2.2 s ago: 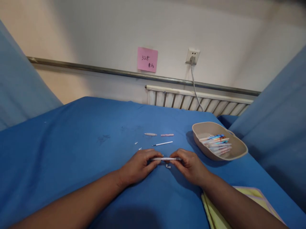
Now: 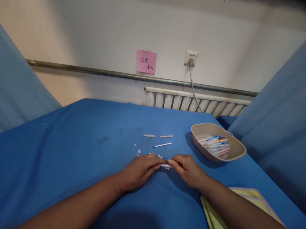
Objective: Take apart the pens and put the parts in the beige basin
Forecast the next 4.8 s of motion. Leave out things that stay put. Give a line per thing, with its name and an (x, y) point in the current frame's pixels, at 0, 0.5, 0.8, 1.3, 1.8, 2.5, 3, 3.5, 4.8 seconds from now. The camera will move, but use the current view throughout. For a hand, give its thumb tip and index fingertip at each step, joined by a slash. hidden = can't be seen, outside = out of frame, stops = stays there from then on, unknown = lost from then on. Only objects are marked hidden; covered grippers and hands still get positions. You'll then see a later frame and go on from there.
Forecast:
white pen: (164, 165) (165, 162) (165, 161) (165, 163) (166, 159) (165, 161) (179, 155) (221, 136) hidden
left hand: (161, 167)/(168, 165) (161, 164)/(168, 163) (160, 162)/(166, 164) (161, 164)/(166, 163) (160, 164)/(166, 160) (161, 164)/(166, 163) (164, 170)/(170, 165) (162, 162)/(167, 161) (150, 138)/(152, 135)
right hand: (169, 163)/(173, 170) (170, 162)/(168, 162) (172, 164)/(170, 164) (168, 165)/(169, 165) (168, 160)/(170, 163) (170, 162)/(172, 165) (186, 144)/(184, 149) (224, 130)/(232, 125) (165, 159)/(163, 148)

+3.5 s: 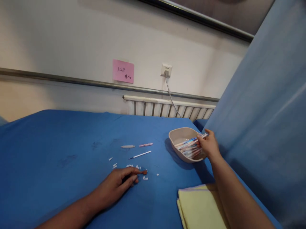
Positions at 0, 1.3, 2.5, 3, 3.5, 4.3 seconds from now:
translucent grey pen front barrel: (128, 146) (127, 151) (128, 152) (131, 157) (132, 160) (130, 154)
thin white pen refill: (141, 155) (139, 162) (142, 152) (141, 156) (142, 158) (137, 150)
left hand: (139, 177)/(145, 174) (129, 152)/(131, 148) (131, 154)/(134, 152) (133, 158)/(137, 157) (136, 162)/(140, 161) (135, 154)/(138, 153)
right hand: (197, 135)/(203, 130) (144, 172)/(142, 160) (150, 153)/(147, 155) (149, 155)/(146, 158) (146, 157)/(145, 157) (148, 156)/(144, 148)

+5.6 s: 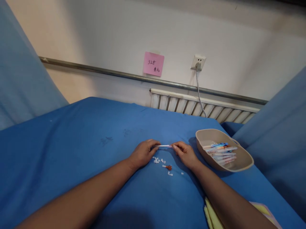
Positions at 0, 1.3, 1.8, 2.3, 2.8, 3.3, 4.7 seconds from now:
pink patterned pen rear barrel: (173, 146) (172, 150) (171, 152) (171, 153) (170, 152) (171, 152) (172, 147)
right hand: (174, 147)/(171, 148) (172, 152)/(170, 150) (169, 153)/(169, 149) (168, 154)/(169, 151) (168, 155)/(169, 151) (169, 153)/(170, 151) (169, 147)/(169, 146)

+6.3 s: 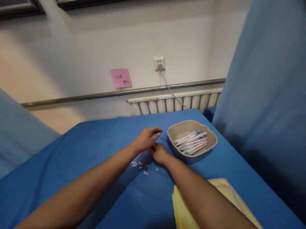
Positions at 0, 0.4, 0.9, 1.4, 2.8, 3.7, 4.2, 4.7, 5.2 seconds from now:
bunch of small white plastic bits: (138, 165) (138, 165) (144, 173) (146, 174) (134, 164) (129, 162) (122, 159) stops
left hand: (160, 135)/(163, 132) (102, 164)/(105, 159) (142, 168)/(145, 158) (149, 186)/(150, 157) (124, 147)/(121, 150) (130, 154)/(130, 151) (125, 153)/(123, 151) stops
right hand: (147, 149)/(147, 148) (149, 159)/(152, 159) (152, 175)/(152, 166) (159, 156)/(159, 157) (134, 169)/(135, 157) (135, 151)/(136, 153) (134, 168)/(134, 158) (140, 159)/(138, 160) (133, 162)/(132, 164)

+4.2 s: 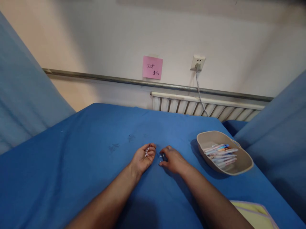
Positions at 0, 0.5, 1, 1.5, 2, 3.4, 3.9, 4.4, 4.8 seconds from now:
bunch of small white plastic bits: (147, 152) (149, 152) (148, 152) (147, 151) (148, 150) (159, 153) hidden hidden hidden
left hand: (151, 146)/(151, 144) (152, 146)/(153, 144) (152, 145)/(153, 144) (151, 145)/(152, 143) (152, 144)/(153, 142) (165, 148)/(166, 146) (219, 136)/(217, 135) unknown
right hand: (160, 164)/(160, 154) (166, 156)/(163, 156) (160, 158)/(157, 160) (169, 155)/(168, 152) (170, 156)/(167, 154) (178, 152)/(175, 150) (183, 172)/(181, 169) (185, 171)/(182, 168) (184, 165)/(182, 164)

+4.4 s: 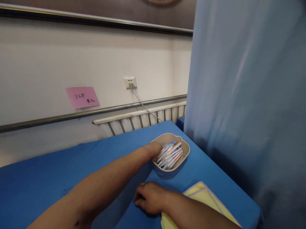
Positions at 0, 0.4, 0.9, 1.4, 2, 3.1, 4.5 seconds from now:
right hand: (137, 205)/(135, 203) (140, 196)/(138, 196) (137, 204)/(131, 205) (117, 210)/(115, 209) (120, 201)/(118, 202) (116, 156)/(116, 133) (130, 149)/(134, 129)

